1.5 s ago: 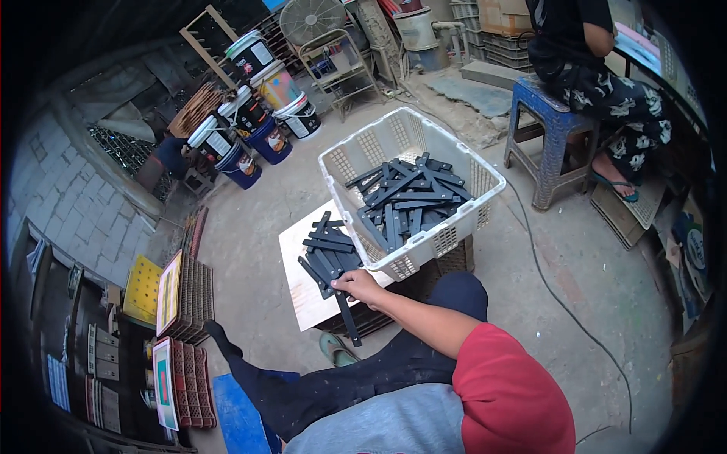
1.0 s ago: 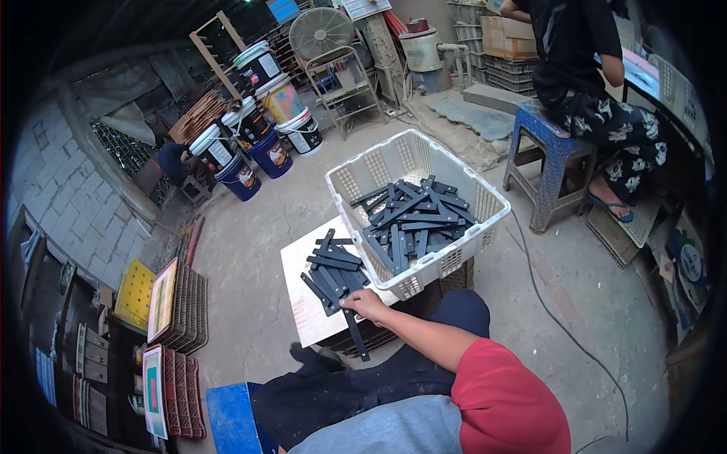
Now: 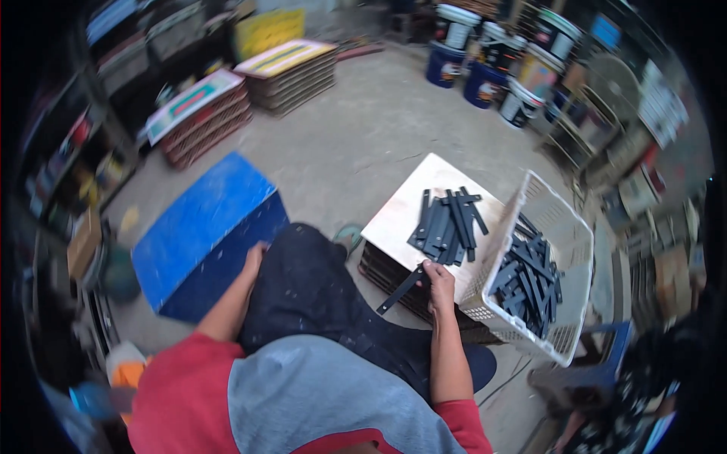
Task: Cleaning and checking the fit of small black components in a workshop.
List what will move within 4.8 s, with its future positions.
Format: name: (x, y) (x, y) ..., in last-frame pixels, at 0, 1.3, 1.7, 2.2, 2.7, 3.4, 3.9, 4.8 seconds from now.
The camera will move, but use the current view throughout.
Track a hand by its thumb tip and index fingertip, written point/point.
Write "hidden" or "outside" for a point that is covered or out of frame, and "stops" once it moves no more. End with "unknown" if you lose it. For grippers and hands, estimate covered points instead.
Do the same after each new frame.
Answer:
flat black strip with two metal inserts: (401, 291) (394, 287) (415, 302) (403, 305) (386, 278) (399, 224) (409, 227) (434, 221)
left hand: (264, 246)/(266, 248) (356, 234)/(366, 225) (395, 297)/(400, 299) (401, 316)/(401, 321) (386, 283)/(387, 289) (406, 218)/(410, 217) (413, 223)/(419, 220) (443, 214)/(449, 214)
right hand: (422, 259)/(417, 263) (401, 264)/(403, 267) (434, 277)/(434, 277) (441, 283)/(429, 285) (423, 284)/(414, 284) (485, 302)/(489, 294) (482, 295)/(490, 304) (492, 227)/(495, 229)

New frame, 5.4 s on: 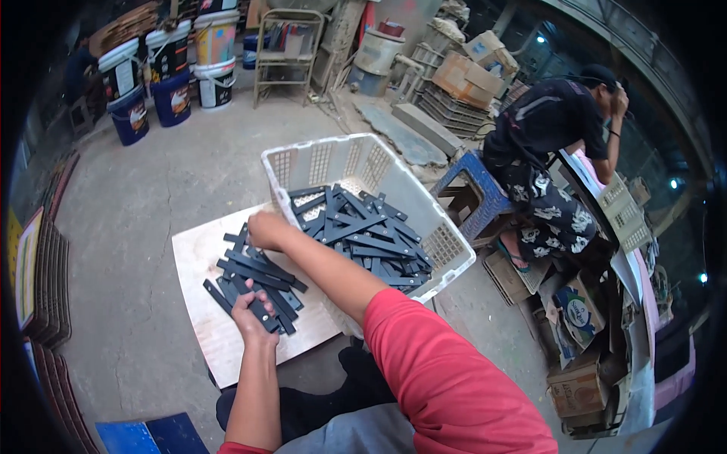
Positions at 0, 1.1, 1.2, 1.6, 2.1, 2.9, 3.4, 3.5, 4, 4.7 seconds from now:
flat black strip with two metal inserts: (254, 303) (273, 306) (277, 308) (256, 320) (254, 320) (255, 320) (253, 300) (251, 299) (247, 298) (259, 298)
small black and yellow sanding block: hidden hidden hidden hidden hidden hidden (264, 220) (255, 222) (288, 264) (248, 332)
left hand: (250, 293)/(251, 280) (268, 297)/(271, 284) (271, 299)/(274, 285) (251, 310)/(256, 291) (249, 311)/(254, 294) (246, 311)/(255, 290) (247, 297)/(248, 272) (240, 296)/(247, 274) (234, 288)/(244, 269) (250, 291)/(261, 282)
right hand: (250, 244)/(258, 236) (259, 238)/(266, 230) (260, 236)/(267, 229) (258, 238)/(266, 226) (254, 239)/(262, 228) (260, 235)/(268, 228) (262, 226)/(264, 224) (257, 226)/(252, 221) (281, 267)/(278, 246) (251, 351)/(241, 340)

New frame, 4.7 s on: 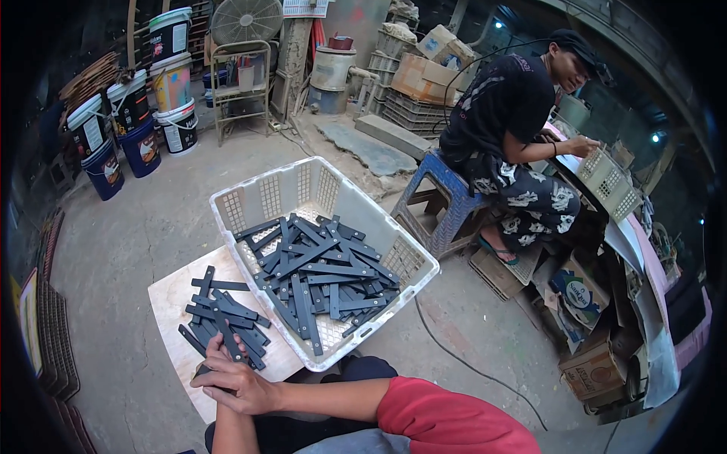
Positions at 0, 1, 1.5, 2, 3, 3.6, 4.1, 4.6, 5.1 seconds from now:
flat black strip with two metal inserts: (228, 338) (234, 343) (219, 337) (219, 336) (169, 354) (168, 356) stops
small black and yellow sanding block: (204, 373) (192, 393) (220, 359) (257, 314) (234, 366) (238, 353) (224, 370) (224, 371) (222, 361)
left hand: (218, 332)/(228, 322) (225, 339)/(234, 326) (211, 342)/(218, 324) (208, 344)/(219, 318) (172, 350)/(177, 347) (171, 353)/(177, 352) stops
right hand: (209, 391)/(199, 381) (201, 408)/(194, 402) (217, 391)/(203, 381) (249, 317)/(246, 311) (226, 369)/(224, 364) (230, 359)/(227, 352) (226, 373)/(218, 368) (231, 371)/(216, 369) (236, 364)/(217, 362)

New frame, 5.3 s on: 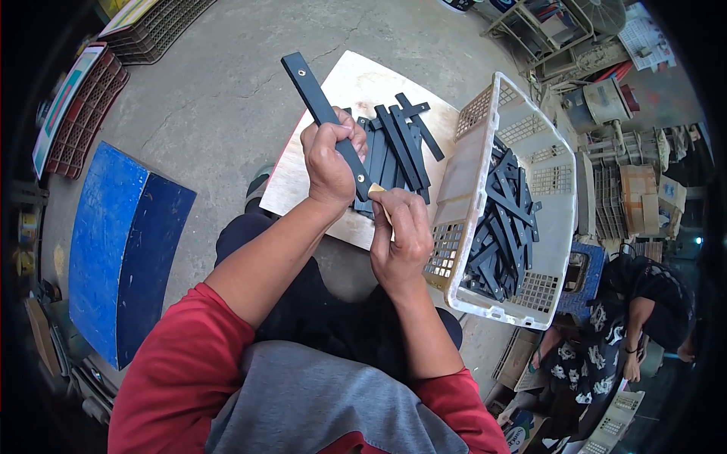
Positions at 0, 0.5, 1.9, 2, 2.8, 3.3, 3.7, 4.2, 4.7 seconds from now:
flat black strip with two metal inserts: (329, 125) (327, 127) (327, 132) (326, 129) (334, 129) (366, 142) (380, 150) (375, 155) (377, 163)
small black and yellow sanding block: (381, 202) (381, 203) (367, 208) (370, 204) (374, 209) (380, 206) (370, 215) (364, 221) (374, 212)
left hand: (340, 126)/(349, 129) (338, 127)/(345, 129) (332, 124)/(339, 134) (333, 123)/(339, 134) (341, 126)/(351, 129) (370, 130)/(378, 149) (383, 119)/(389, 158) (385, 122)/(385, 162) (387, 120)/(383, 161)
right hand: (384, 218)/(377, 196) (382, 221)/(377, 197) (375, 213)/(371, 198) (377, 216)/(373, 197) (375, 216)/(373, 202) (377, 215)/(376, 202) (379, 224)/(371, 207) (374, 232)/(363, 211) (375, 231)/(363, 209)

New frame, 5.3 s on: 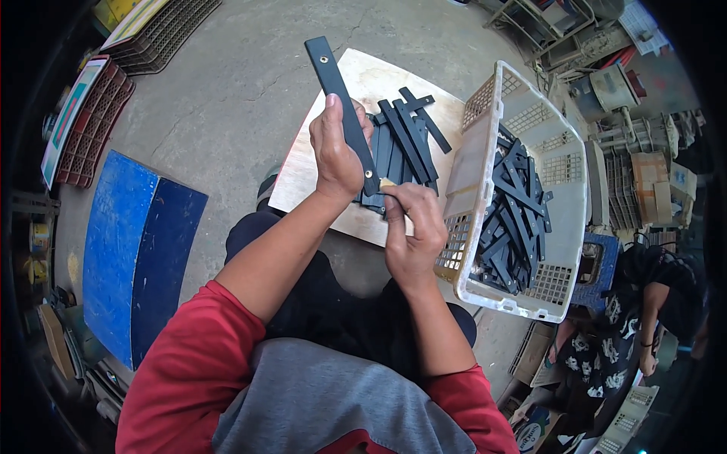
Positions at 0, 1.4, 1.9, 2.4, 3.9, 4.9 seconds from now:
flat black strip with two metal inserts: (345, 115) (398, 181) (383, 190) (370, 199) (365, 183) (373, 167)
small black and yellow sanding block: (389, 192) (421, 185) (431, 174) (436, 171) (388, 183) (361, 221)
left hand: (324, 90)/(359, 122) (407, 155)/(424, 149) (396, 165)/(409, 159) (383, 176)/(399, 173) (373, 157)/(389, 157) (379, 144)/(394, 145)
right hand: (390, 203)/(389, 191) (420, 178)/(422, 167) (426, 173)/(428, 163) (435, 165)/(436, 154) (401, 197)/(395, 172) (372, 235)/(358, 212)

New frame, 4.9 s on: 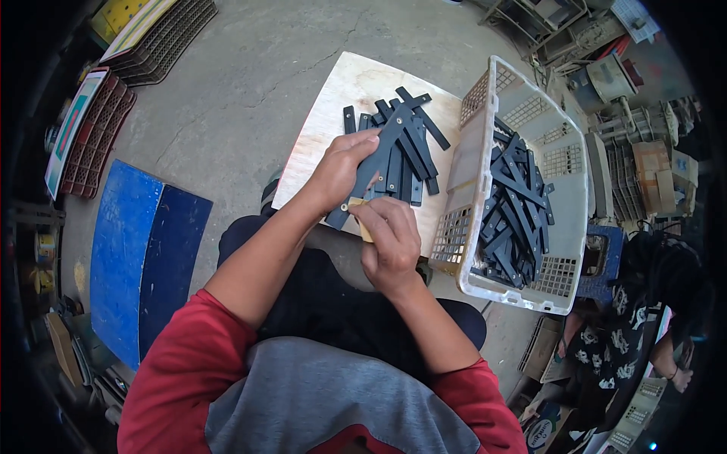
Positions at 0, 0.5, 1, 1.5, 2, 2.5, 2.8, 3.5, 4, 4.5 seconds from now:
flat black strip with two metal inserts: (371, 165) (378, 166) (371, 151) (335, 126) (337, 126) (358, 135) (367, 144) (366, 190) stops
small black and yellow sanding block: (361, 217) (379, 203) (362, 218) (366, 212) (389, 196) (363, 218) (369, 214) (419, 167) (434, 166) (420, 157)
left hand: (376, 141)/(392, 142) (381, 136)/(398, 137) (369, 122)/(393, 124) (316, 104)/(348, 121) (314, 104)/(347, 121) (348, 109)/(372, 114) (362, 119)/(373, 108) (380, 161)/(396, 159) (371, 158)/(387, 156) (371, 160)/(388, 161)
right hand: (373, 231)/(358, 208) (384, 220)/(374, 196) (374, 229)/(361, 207) (373, 221)/(364, 202) (386, 202)/(385, 189) (370, 224)/(359, 208) (372, 217)/(365, 205) (419, 170)/(418, 157) (427, 153)/(426, 147) (416, 162)/(414, 148)

